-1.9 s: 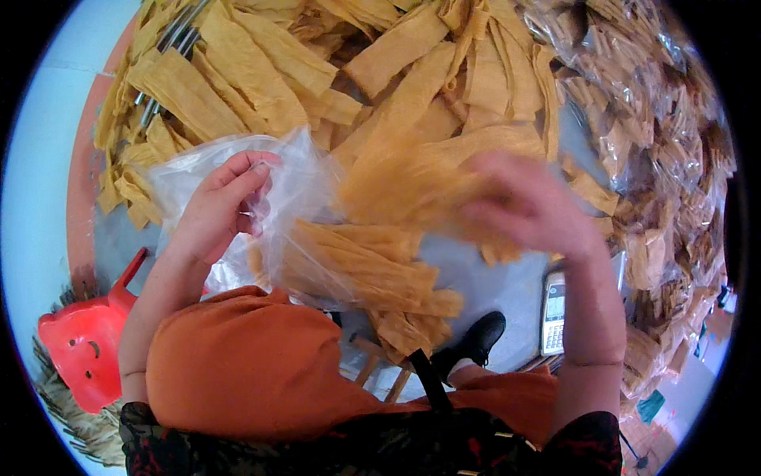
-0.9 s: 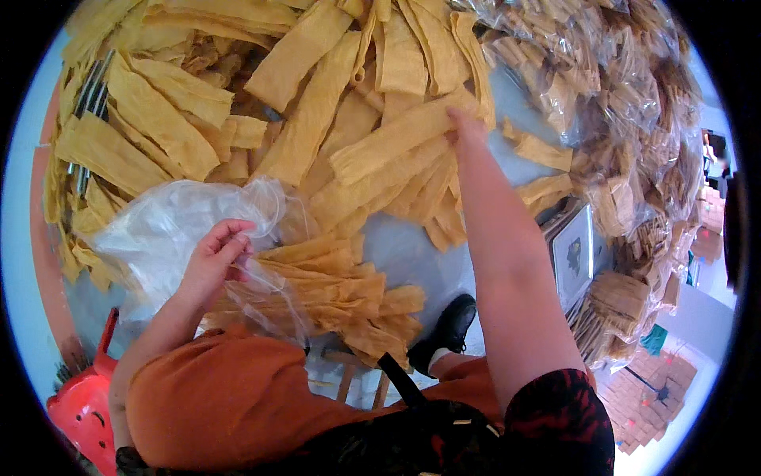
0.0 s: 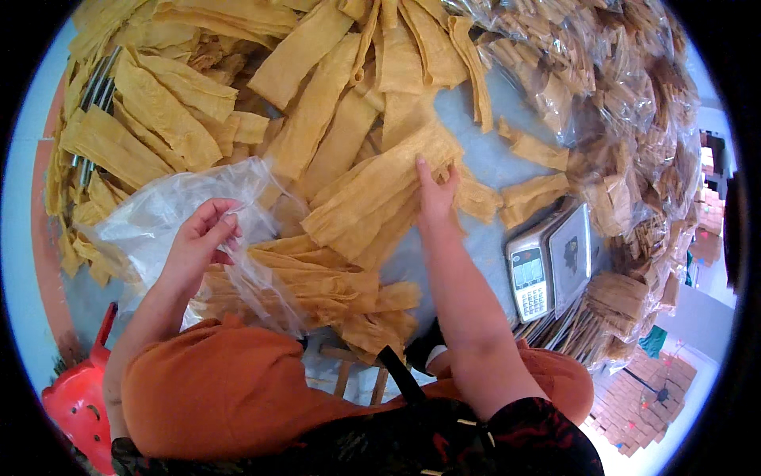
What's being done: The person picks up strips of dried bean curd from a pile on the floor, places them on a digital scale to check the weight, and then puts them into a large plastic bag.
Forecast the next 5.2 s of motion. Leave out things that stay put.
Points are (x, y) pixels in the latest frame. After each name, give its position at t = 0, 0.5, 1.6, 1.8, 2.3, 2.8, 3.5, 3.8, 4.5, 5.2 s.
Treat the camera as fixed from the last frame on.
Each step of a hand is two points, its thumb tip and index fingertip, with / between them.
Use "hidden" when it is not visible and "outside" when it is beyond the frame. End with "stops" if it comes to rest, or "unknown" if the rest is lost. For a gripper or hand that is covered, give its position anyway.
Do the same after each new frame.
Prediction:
clear plastic bag: (232, 244) (217, 256) (213, 241) (212, 241) (194, 238) (194, 245) (193, 229) (189, 263) (147, 282) (188, 264)
bunch of dried bean curd strips: (380, 196) (411, 147) (272, 267) (272, 267) (272, 267) (272, 267) (272, 267) (272, 267) (272, 267) hidden
dried bean curd strip: (314, 107) (314, 107) (267, 127) (471, 90) (376, 107) stops
dried bean curd strip: hidden hidden hidden (324, 133) (331, 139) (383, 194) (414, 192) (414, 192) (414, 192) hidden
bunch of dried bean curd strips: (300, 54) (300, 54) (300, 54) (300, 54) (300, 54) (300, 54) (305, 82) (249, 97) (275, 269) (274, 278)
dried bean curd strip: hidden hidden hidden hidden hidden hidden (325, 160) (325, 160) (325, 160) (343, 135)
left hand: (233, 218)/(239, 208) (227, 220)/(240, 210) (237, 219)/(243, 214) (238, 219)/(246, 217) (206, 257)/(200, 261) (243, 206)/(247, 176) (206, 252)/(200, 199) (197, 270)/(199, 226) (191, 259)/(193, 226) (250, 255)/(258, 242)
right hand: (418, 165)/(435, 161) (423, 156)/(429, 128) (302, 137)/(293, 117) (452, 50)/(445, 43) (269, 185)/(259, 177) (332, 163)/(329, 158) (315, 105)/(308, 96) (324, 107)/(330, 86) (194, 286)/(189, 279) (331, 168)/(318, 138)

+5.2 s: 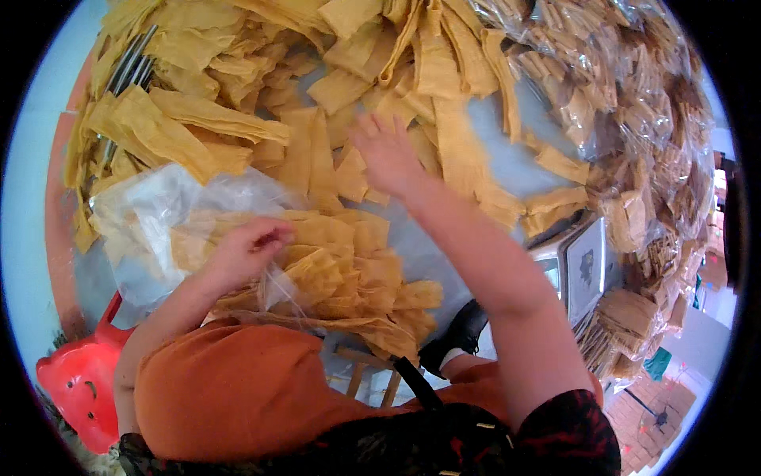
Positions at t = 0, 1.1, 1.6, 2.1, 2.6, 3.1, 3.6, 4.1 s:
clear plastic bag: (214, 244) (207, 240) (197, 236) (176, 262) (198, 241) (205, 233) (212, 223) (214, 220)
dried bean curd strip: (380, 131) (420, 68) (432, 161) hidden hidden hidden hidden hidden
bunch of dried bean curd strips: (309, 155) (309, 155) (330, 173) (331, 234) (317, 237) stops
bunch of dried bean curd strips: hidden hidden hidden hidden (452, 192) (453, 165) (450, 195) (507, 191)
left hand: (279, 241)/(288, 228) (280, 248)/(290, 231) (259, 257)/(276, 244) (213, 243)/(222, 179) (227, 230)/(241, 186) (254, 234)/(274, 208) stops
right hand: (365, 163)/(355, 133) (423, 131)/(409, 94) (307, 146)/(317, 131) (368, 201)/(337, 139) (228, 276)/(218, 247) (440, 174)/(450, 145) (438, 211)/(439, 177) (511, 169)/(506, 162)

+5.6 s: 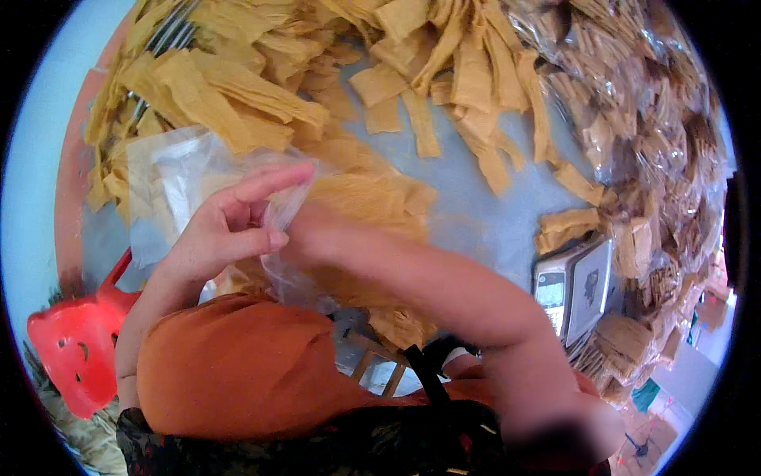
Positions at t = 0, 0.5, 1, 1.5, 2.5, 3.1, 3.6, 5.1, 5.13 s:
clear plastic bag: (214, 208) (242, 195) (247, 188) (249, 188) (254, 187) (227, 177) (242, 189) (214, 189) (214, 189)
bunch of dried bean curd strips: (471, 77) (471, 77) (480, 85) (443, 71) (468, 106) (373, 225) (360, 205) stops
bunch of dried bean curd strips: hidden hidden hidden hidden hidden hidden hidden (384, 122) (390, 101)
left hand: (271, 236)/(293, 168) (294, 219)/(316, 179) (294, 220)/(316, 192) (296, 221)/(320, 195) (297, 216)/(318, 191) (264, 212)/(285, 169) (283, 212)/(301, 195) (387, 170)/(398, 126) (392, 168)/(399, 127)
right hand: (269, 252)/(257, 227) (381, 199)/(385, 184) (473, 95)/(458, 89) (421, 59)/(397, 49) (461, 112)/(451, 112) (318, 226)/(296, 214) (441, 145)/(455, 124) (485, 179)/(496, 128) (483, 179)/(508, 122)

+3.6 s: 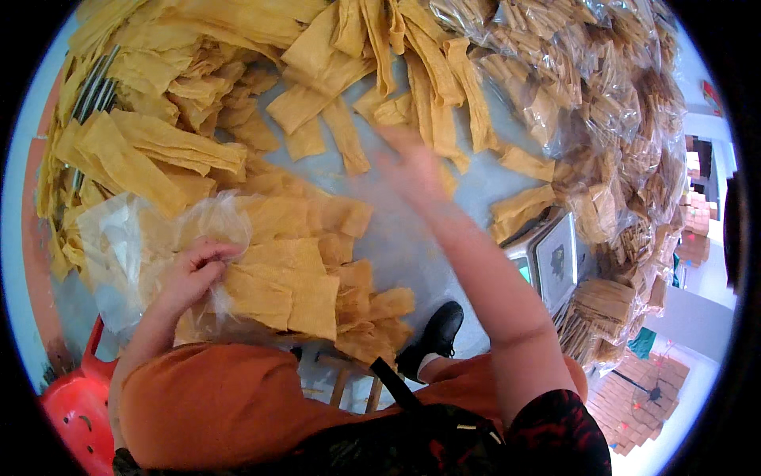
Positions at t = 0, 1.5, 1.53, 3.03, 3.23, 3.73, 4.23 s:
clear plastic bag: (172, 256) (138, 278) (138, 278) (163, 282) (174, 280) (181, 251) (168, 263)
bunch of dried bean curd strips: hidden (272, 177) (274, 151) (279, 295) (281, 289) (288, 292) (288, 292)
dried bean curd strip: hidden hidden hidden (406, 137) (406, 137) (402, 133) (405, 171)
left hand: (218, 267)/(232, 246) (288, 225)/(289, 176) (291, 223)/(292, 176) (149, 233)/(155, 220) (169, 248)/(169, 232) (224, 246)/(226, 244) (206, 233)/(216, 229)
right hand: (364, 162)/(377, 136) (386, 222)/(400, 151) (382, 223)/(411, 143) (324, 311)/(282, 263) (272, 300)/(228, 260) (400, 121)/(417, 122) (431, 179)/(424, 161)

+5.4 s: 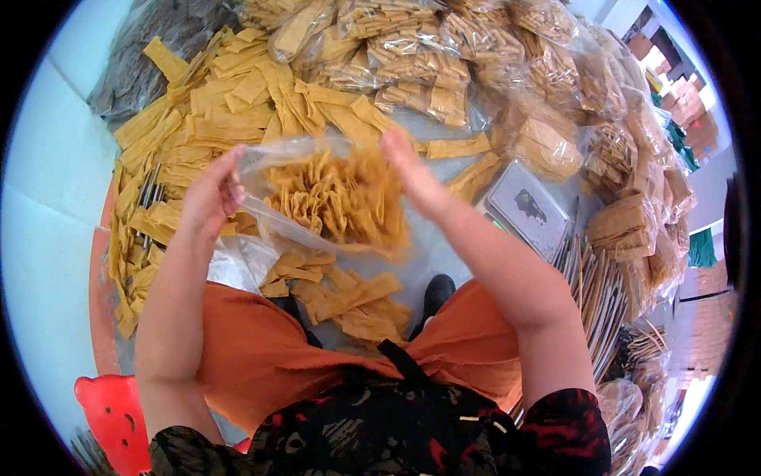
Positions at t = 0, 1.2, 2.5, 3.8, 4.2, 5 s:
clear plastic bag: (321, 196) (315, 150) (533, 178) (516, 193) stops
dried bean curd strip: (357, 295) (357, 295) (357, 295) (362, 303) (363, 245) (374, 297)
wide dried bean curd strip: hidden hidden hidden (359, 183) (359, 183) (380, 198)
left hand: (228, 154)/(238, 144) (204, 66)/(218, 54) (531, 132)/(535, 129) (368, 312)/(361, 297) (367, 218)/(367, 223) (379, 233)/(381, 225)
right hand: (391, 134)/(397, 128) (395, 102)/(393, 119) (559, 97)/(559, 106) (491, 302)/(487, 309) (468, 261)/(462, 264) (446, 243)/(447, 221)

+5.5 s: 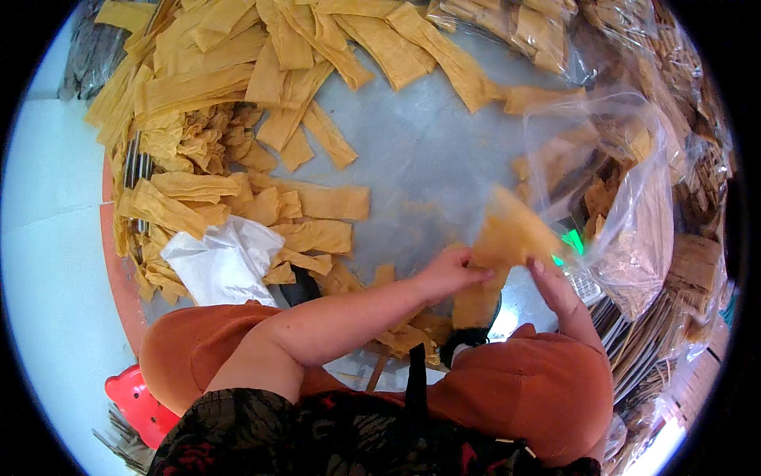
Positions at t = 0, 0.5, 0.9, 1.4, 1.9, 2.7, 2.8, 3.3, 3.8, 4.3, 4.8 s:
clear plastic bag: (612, 202) (612, 202) (612, 202) (612, 202) (629, 218) (627, 216) (622, 210) (615, 205) (614, 202) (612, 201) (626, 206)
wide dried bean curd strip: (505, 244) (489, 273) (508, 233) (535, 226) (603, 213) (662, 211) (645, 194) (650, 205) (650, 205) (650, 205) hidden
dried bean curd strip: (321, 200) (338, 209) (494, 180) (568, 172) (556, 210) (650, 236) (632, 220) (621, 238) (621, 238) (621, 238) hidden
left hand: (489, 276)/(491, 263) (322, 209)/(328, 186) (466, 205)/(457, 187) (525, 208)/(517, 154) (595, 210)/(605, 170) (642, 175)/(636, 149) (611, 121)/(593, 94) (485, 154)/(477, 140) (424, 305)/(437, 293) (555, 172)/(552, 169) (619, 235)/(627, 217)
right hand: (517, 280)/(506, 239) (492, 296)/(485, 278) (513, 278)/(505, 255) (564, 237)/(590, 181) (664, 227)/(673, 209) (690, 265)/(696, 257) (690, 265)/(695, 256) (691, 305)/(688, 296) (694, 327)/(688, 318) (695, 324)/(689, 315) (625, 265)/(639, 243)

